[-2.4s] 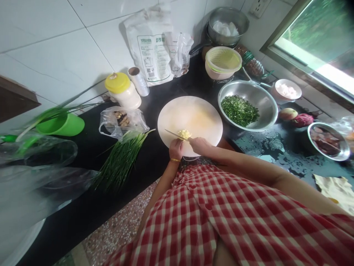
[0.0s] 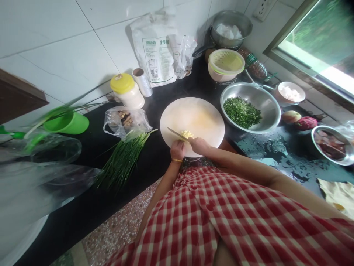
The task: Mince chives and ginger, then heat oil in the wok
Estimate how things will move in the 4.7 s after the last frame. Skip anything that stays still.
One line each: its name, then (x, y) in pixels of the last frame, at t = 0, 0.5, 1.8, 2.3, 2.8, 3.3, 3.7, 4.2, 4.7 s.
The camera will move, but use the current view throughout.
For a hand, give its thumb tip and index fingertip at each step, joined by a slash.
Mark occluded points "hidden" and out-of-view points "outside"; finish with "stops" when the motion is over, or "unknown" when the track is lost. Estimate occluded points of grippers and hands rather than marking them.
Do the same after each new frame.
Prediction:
left hand: (183, 143)/(185, 142) (182, 143)/(184, 142) (181, 143)/(183, 143) (179, 142)/(181, 144) (179, 142)/(181, 143) (179, 143)/(179, 143) (178, 143)/(179, 144) (176, 142)/(176, 141) (167, 129)/(167, 130)
right hand: (193, 145)/(188, 142) (193, 146)/(188, 142) (191, 147)/(186, 143) (191, 147)/(186, 144) (191, 146)/(186, 144) (190, 147)/(185, 144) (190, 147)/(185, 144) (192, 144)/(189, 143) (194, 139)/(192, 136)

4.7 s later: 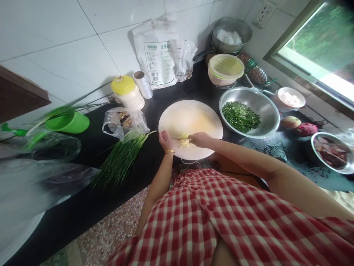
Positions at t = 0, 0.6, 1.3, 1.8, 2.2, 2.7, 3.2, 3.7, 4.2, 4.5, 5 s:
kitchen knife with dark handle: (181, 138) (187, 135) (187, 136) (183, 144) (186, 143) (188, 142) (182, 146) (188, 145) (186, 140) (186, 142) (184, 149)
left hand: (165, 132)/(166, 132) (163, 129)/(165, 127) (163, 125)/(166, 123) (166, 124)/(169, 124) (167, 126)/(171, 125) (166, 126)/(170, 124) (163, 127)/(167, 126) (165, 126)/(170, 125) (165, 126)/(169, 125) (165, 126)/(169, 125) (163, 129)/(167, 127)
right hand: (192, 142)/(190, 139) (209, 140)/(206, 139) (207, 142)/(205, 141) (199, 160)/(198, 155) (204, 156)/(203, 154) (205, 153)/(203, 150) (200, 160)/(199, 156) (205, 155)/(203, 152) (206, 152)/(203, 149) (205, 154)/(202, 152) (203, 158)/(201, 156)

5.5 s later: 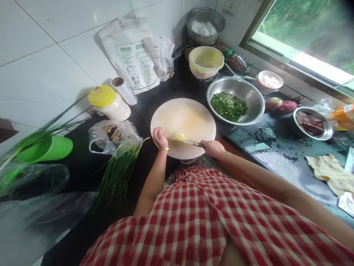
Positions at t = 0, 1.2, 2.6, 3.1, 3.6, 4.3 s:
kitchen knife with dark handle: (185, 142) (180, 133) (182, 134) (183, 134) (183, 134) (182, 144)
left hand: (158, 132)/(161, 129) (156, 127)/(159, 124) (158, 127)/(161, 125) (159, 125)/(162, 122) (159, 125)/(162, 124) (158, 128)/(162, 125)
right hand: (204, 145)/(201, 144) (203, 139)/(199, 138) (204, 141)/(201, 140) (204, 139)/(201, 138) (203, 141)/(200, 141) (199, 155)/(198, 151)

